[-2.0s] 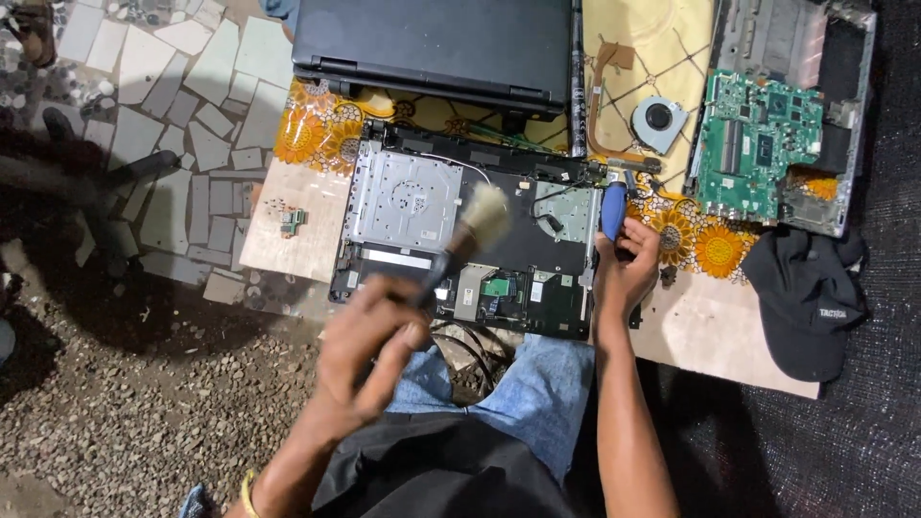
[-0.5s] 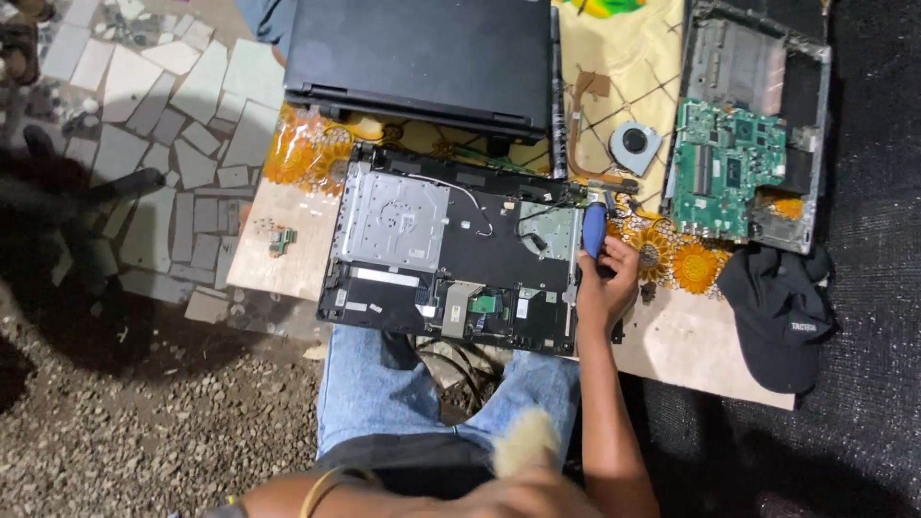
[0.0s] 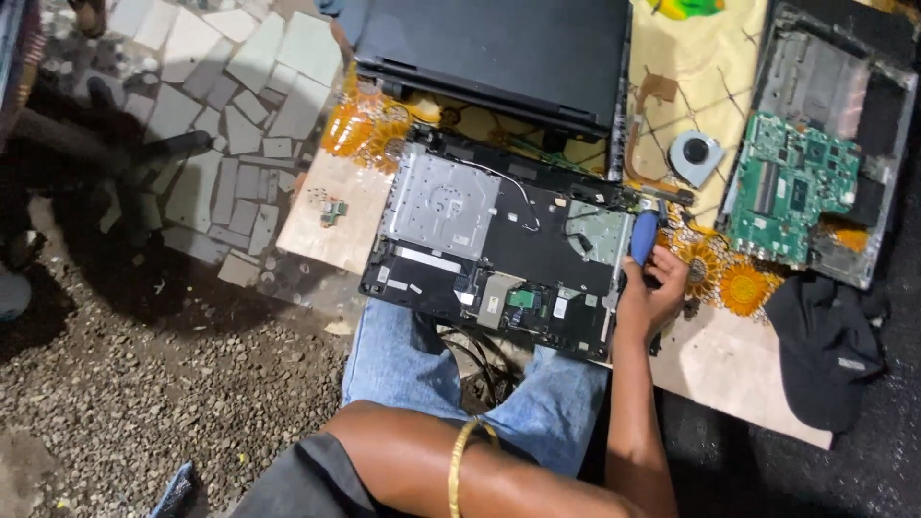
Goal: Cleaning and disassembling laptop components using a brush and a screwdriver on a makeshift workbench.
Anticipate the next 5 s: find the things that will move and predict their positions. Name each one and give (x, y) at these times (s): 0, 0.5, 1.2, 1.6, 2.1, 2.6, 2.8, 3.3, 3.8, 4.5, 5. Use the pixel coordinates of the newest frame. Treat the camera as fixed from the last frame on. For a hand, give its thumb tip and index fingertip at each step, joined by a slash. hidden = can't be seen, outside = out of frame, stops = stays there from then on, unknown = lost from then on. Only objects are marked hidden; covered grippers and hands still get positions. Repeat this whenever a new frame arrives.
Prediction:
paintbrush with black handle: hidden hidden (487, 416) (511, 436) (448, 326) (409, 259) (455, 322) (499, 300) (566, 380) (555, 330) (572, 343)

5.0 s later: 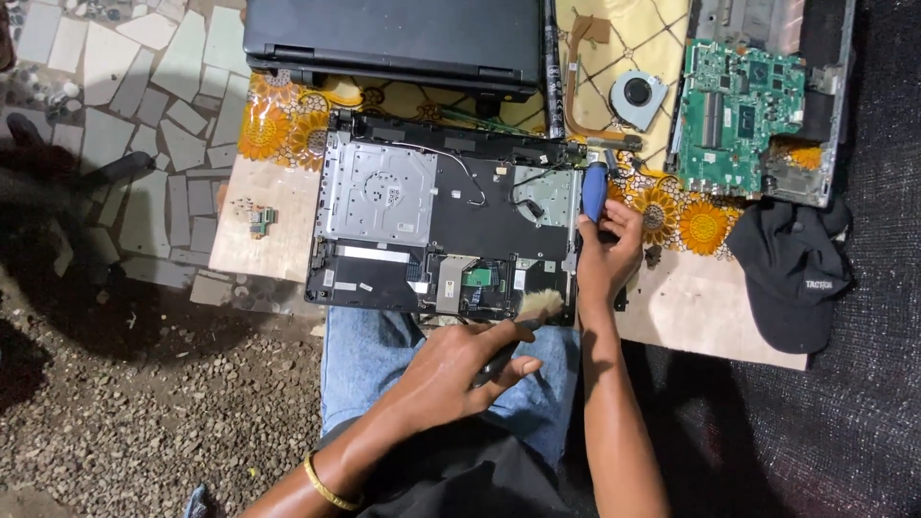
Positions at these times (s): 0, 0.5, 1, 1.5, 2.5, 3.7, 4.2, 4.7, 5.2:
paintbrush with black handle: (518, 325) (523, 324) (518, 330) (535, 295) (354, 242) (318, 299) (312, 256) (323, 260) (327, 245)
left hand: (535, 366)/(530, 333) (538, 357)/(538, 344) (531, 345)/(531, 337) (543, 314)/(544, 307) (368, 262)/(368, 258) (327, 276)/(330, 308) (324, 260)/(326, 264) (319, 250)/(335, 267) (327, 258)/(341, 254)

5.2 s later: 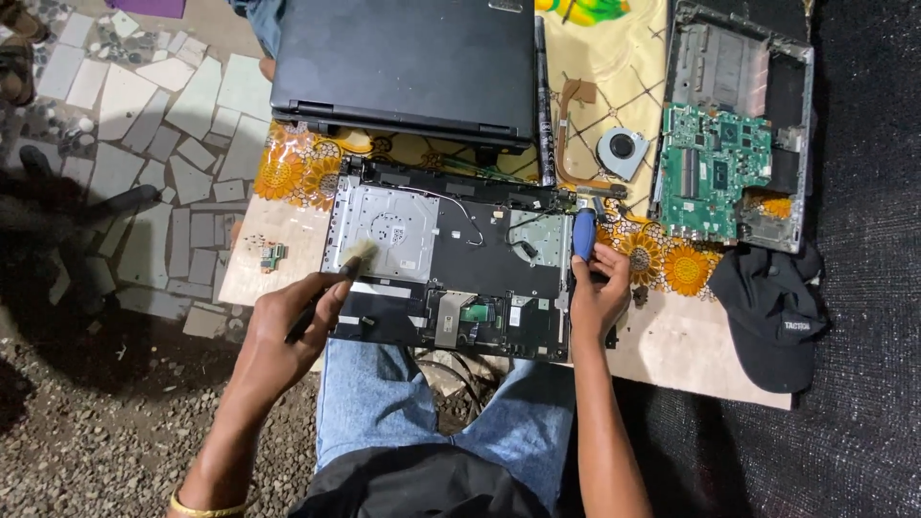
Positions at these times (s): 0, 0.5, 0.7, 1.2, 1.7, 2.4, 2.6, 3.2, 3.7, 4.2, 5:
paintbrush with black handle: (341, 276) (339, 326) (338, 322) (346, 329) (350, 245) (373, 192) (384, 188) (435, 203) (435, 230) (386, 180) (504, 213)
left hand: (342, 288)/(353, 285) (341, 289)/(338, 305) (339, 284)/(332, 281) (366, 307)/(361, 309) (343, 256)/(347, 250) (391, 212)/(393, 191) (400, 203)/(404, 186) (455, 232)/(458, 214) (428, 247)/(435, 233) (403, 189)/(405, 179) (522, 224)/(528, 213)

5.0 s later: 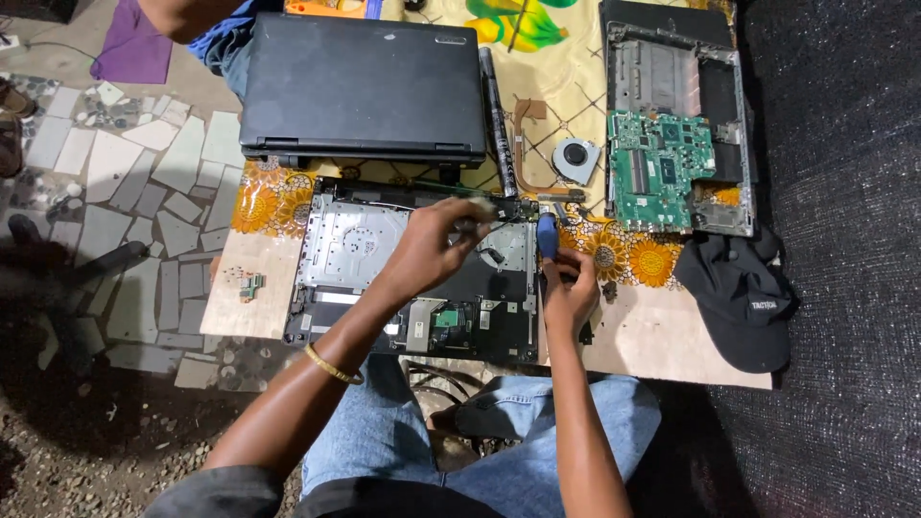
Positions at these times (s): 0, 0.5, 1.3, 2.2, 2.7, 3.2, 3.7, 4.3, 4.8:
paintbrush with black handle: (463, 223) (392, 214) (280, 212) (295, 212) (297, 205) (294, 203) (282, 225) (285, 256) (278, 286)
left hand: (481, 232)/(486, 221) (409, 226)/(417, 217) (278, 185)/(265, 199) (296, 215)/(275, 236) (294, 212)/(277, 230) (299, 217)/(285, 229) (284, 238)/(266, 264) (293, 257)/(246, 299) (285, 283)/(238, 321)

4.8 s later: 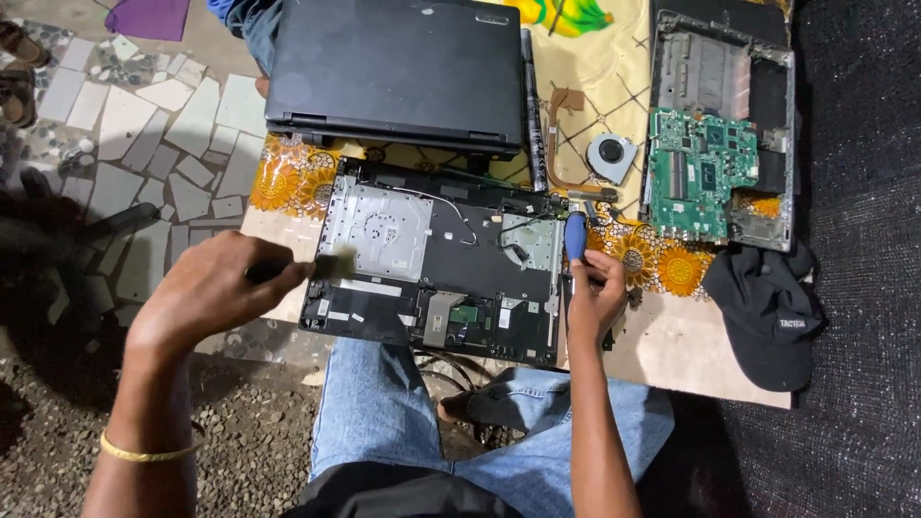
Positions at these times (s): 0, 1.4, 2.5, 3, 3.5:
paintbrush with black handle: (302, 269) (486, 194) (478, 190) (454, 193) (535, 185)
left hand: (310, 267)/(261, 302) (486, 212)/(493, 206) (464, 201)/(469, 193) (476, 197)/(479, 189) (535, 194)/(536, 188)

